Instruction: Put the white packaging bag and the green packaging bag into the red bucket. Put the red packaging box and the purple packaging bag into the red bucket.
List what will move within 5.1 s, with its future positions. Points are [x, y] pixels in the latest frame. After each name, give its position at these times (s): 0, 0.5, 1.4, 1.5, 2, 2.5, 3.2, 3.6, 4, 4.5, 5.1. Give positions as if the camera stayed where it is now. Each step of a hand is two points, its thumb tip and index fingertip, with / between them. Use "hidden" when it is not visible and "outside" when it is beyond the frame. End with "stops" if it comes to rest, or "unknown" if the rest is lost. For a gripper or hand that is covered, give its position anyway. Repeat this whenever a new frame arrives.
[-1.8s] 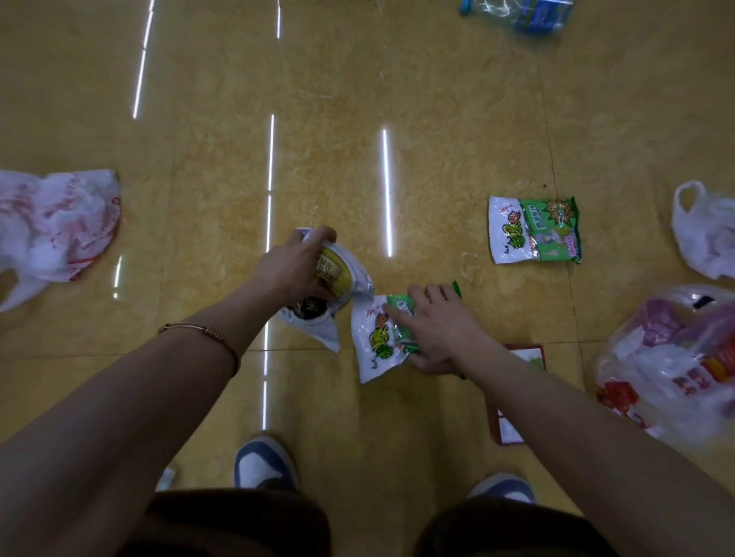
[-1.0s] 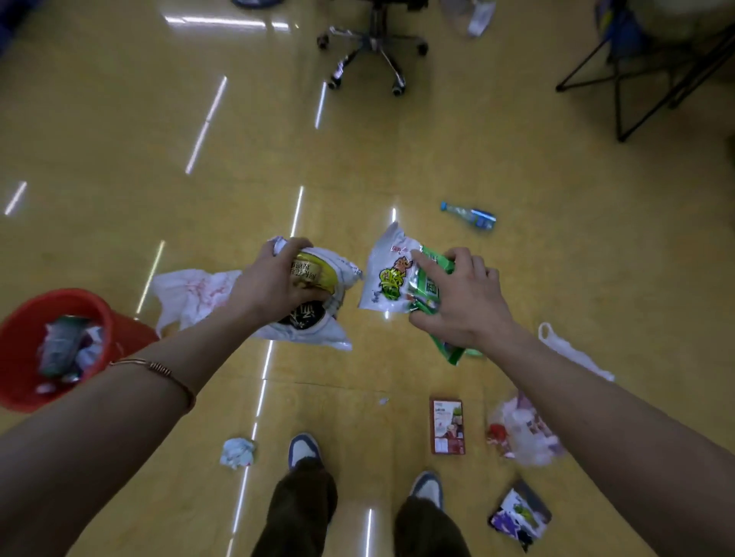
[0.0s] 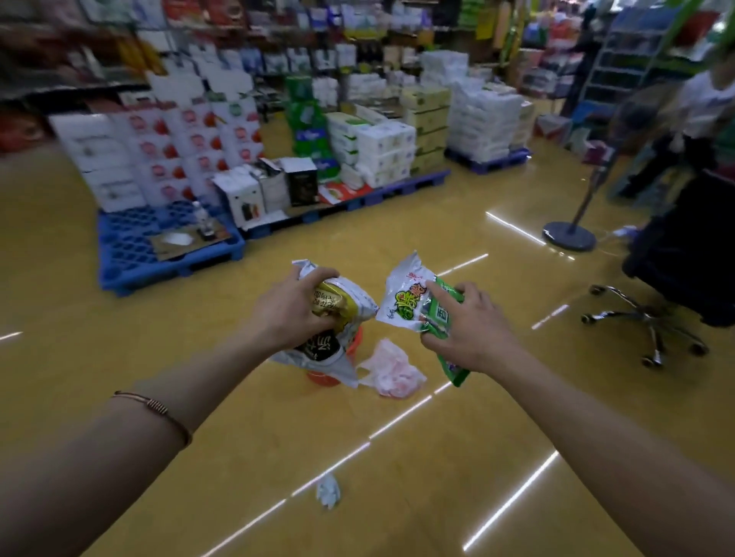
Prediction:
white snack bag with yellow and black print: [327, 322] [127, 265] [221, 178] [235, 175] [281, 171] [310, 216] [321, 298] [324, 309] [322, 290] stops
green and white snack bag: [427, 310] [243, 264] [281, 182] [292, 181] [331, 194] [344, 238] [335, 321] [338, 329] stops
left hand: [339, 320]/[339, 271] [165, 267]/[161, 225] [240, 194]/[242, 170] [251, 191]/[254, 168] [295, 191]/[305, 179] [317, 234]/[327, 225] [322, 312]/[331, 304] [324, 323]/[337, 310] [329, 300]/[341, 293] [354, 239]/[372, 239] [337, 207]/[368, 200]
right hand: [418, 331]/[427, 274] [238, 282]/[253, 234] [279, 194]/[288, 166] [289, 193]/[299, 166] [324, 201]/[342, 184] [334, 239]/[360, 230] [327, 319]/[346, 314] [324, 328]/[349, 326] [328, 310]/[353, 308] [363, 255]/[385, 255] [330, 230]/[363, 234]

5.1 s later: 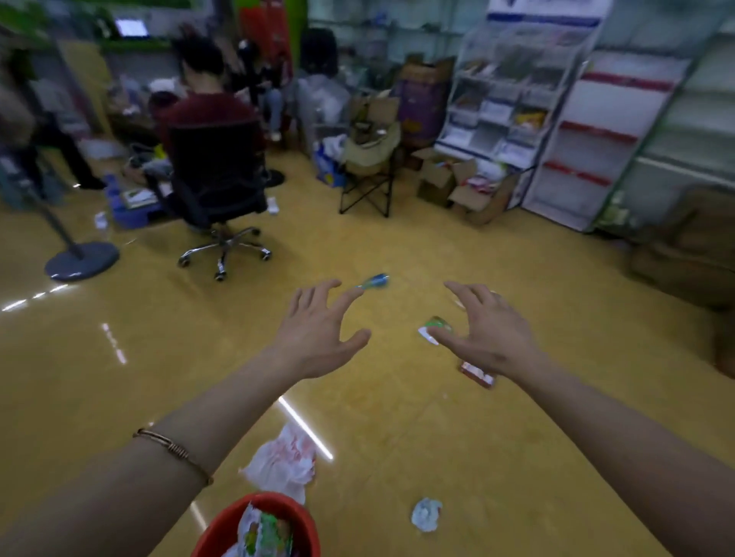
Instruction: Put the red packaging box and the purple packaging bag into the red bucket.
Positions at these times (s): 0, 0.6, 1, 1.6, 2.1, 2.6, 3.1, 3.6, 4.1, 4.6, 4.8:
red packaging box: [477, 373] [477, 373] [477, 373] [477, 373] [477, 373] [477, 373] [477, 373] [477, 373] [477, 373] [507, 370] [511, 369]
left hand: [373, 325]/[364, 282] [572, 323]/[571, 281] [661, 311]/[659, 270] [654, 247]/[650, 220] [607, 215]/[601, 196] [574, 231]/[560, 215] [522, 310]/[508, 291] [491, 369]/[494, 342] [483, 373]/[490, 362] [516, 379]/[513, 356] [520, 378]/[516, 355]
right hand: [428, 324]/[446, 277] [646, 331]/[671, 288] outside [696, 261]/[706, 235] [642, 222]/[644, 203] [602, 226]/[592, 214] [548, 297]/[540, 284] [520, 354]/[511, 339] [530, 365]/[519, 351] [535, 367]/[520, 355] [540, 377]/[522, 358]

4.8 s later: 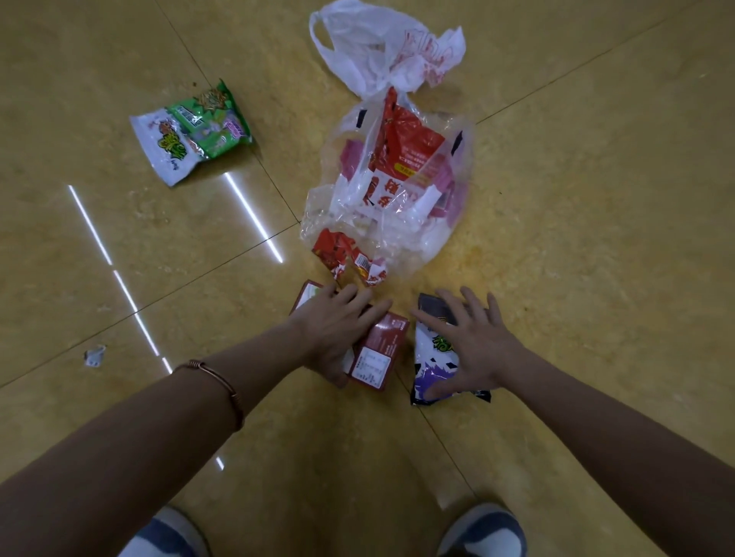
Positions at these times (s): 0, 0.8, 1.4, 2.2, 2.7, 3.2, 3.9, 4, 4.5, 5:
red packaging box: [350, 333] [308, 338] hidden hidden hidden hidden hidden hidden hidden hidden
purple, black and white snack bag: [446, 350] [433, 324] hidden hidden hidden hidden hidden hidden hidden hidden
left hand: [356, 377]/[394, 292] [335, 392]/[346, 262] unknown
right hand: [425, 397]/[415, 304] [457, 338]/[432, 281] unknown

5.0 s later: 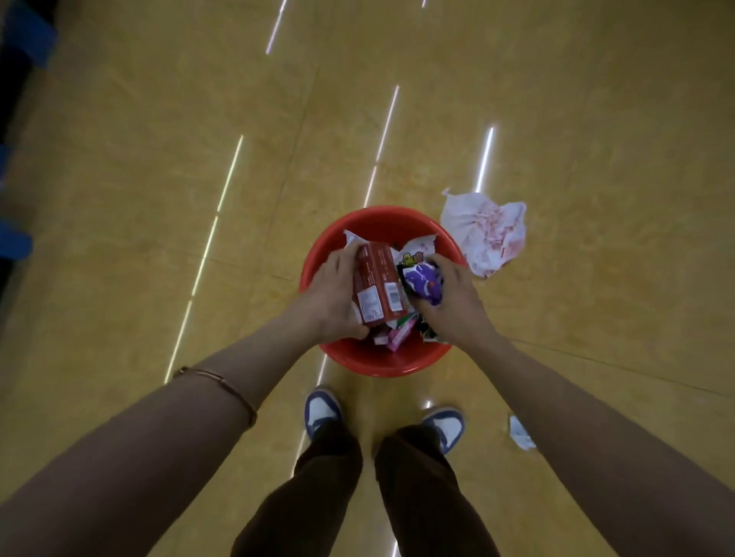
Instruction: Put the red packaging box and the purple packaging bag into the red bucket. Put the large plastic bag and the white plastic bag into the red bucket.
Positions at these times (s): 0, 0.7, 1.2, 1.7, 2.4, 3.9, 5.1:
red packaging box: [373, 287] [378, 319] [468, 365] hidden hidden hidden hidden
purple, black and white snack bag: [423, 283] [427, 314] [444, 332] [444, 332] hidden hidden hidden
left hand: [371, 337]/[360, 240] [389, 324]/[402, 298] [667, 181]/[614, 111] unknown
right hand: [411, 298]/[428, 253] [431, 299]/[445, 277] [671, 155]/[687, 89] unknown

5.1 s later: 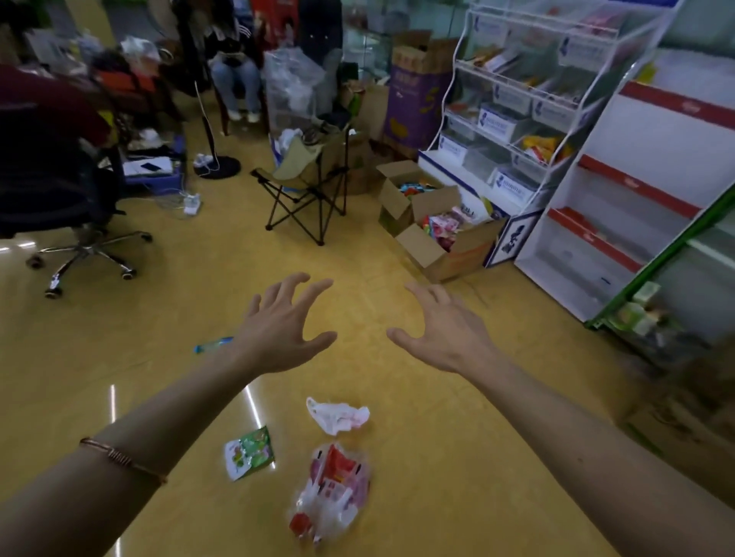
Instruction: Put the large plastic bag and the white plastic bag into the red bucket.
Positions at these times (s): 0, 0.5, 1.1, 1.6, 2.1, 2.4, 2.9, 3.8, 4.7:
large clear plastic bag with red and pink print: [331, 492] [331, 492] [331, 492] [331, 492] [331, 492] [332, 492] [332, 490] [327, 443] [84, 534]
white plastic bag: [338, 416] [338, 416] [338, 416] [338, 416] [338, 416] [341, 415] [349, 419] [337, 370] [154, 263]
left hand: [338, 331]/[333, 273] [330, 278]/[312, 239] [329, 377]/[302, 356] [341, 454]/[318, 426] [355, 490]/[332, 450] [353, 493]/[335, 453] [336, 478]/[337, 448] [317, 421]/[314, 391] [61, 481]/outside
right hand: [387, 323]/[406, 275] [356, 265]/[358, 233] [341, 355]/[324, 335] [339, 422]/[325, 407] [329, 431]/[314, 416] [346, 437]/[324, 417] [353, 428]/[337, 425] [352, 372]/[339, 374] [194, 280]/[155, 272]

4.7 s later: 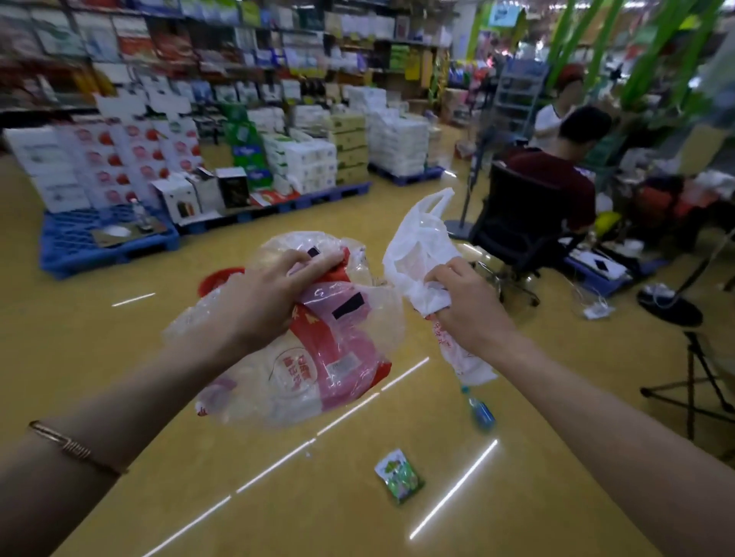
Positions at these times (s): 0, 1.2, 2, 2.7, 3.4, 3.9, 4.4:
large clear plastic bag with red and pink print: [293, 331] [38, 216] [18, 163] [121, 145] [199, 164] [225, 231] [227, 265]
white plastic bag: [434, 281] [138, 175] [113, 155] [183, 148] [236, 189] [242, 251] [239, 286]
left hand: [307, 305]/[341, 247] [27, 193]/[46, 154] [18, 153]/[30, 120] [129, 144]/[141, 125] [210, 173]/[221, 159] [228, 235]/[240, 233] [228, 274]/[242, 268]
right hand: [436, 306]/[425, 284] [140, 179]/[133, 169] [109, 155]/[106, 149] [174, 144]/[178, 140] [225, 182]/[232, 181] [233, 247]/[238, 245] [232, 283]/[234, 280]

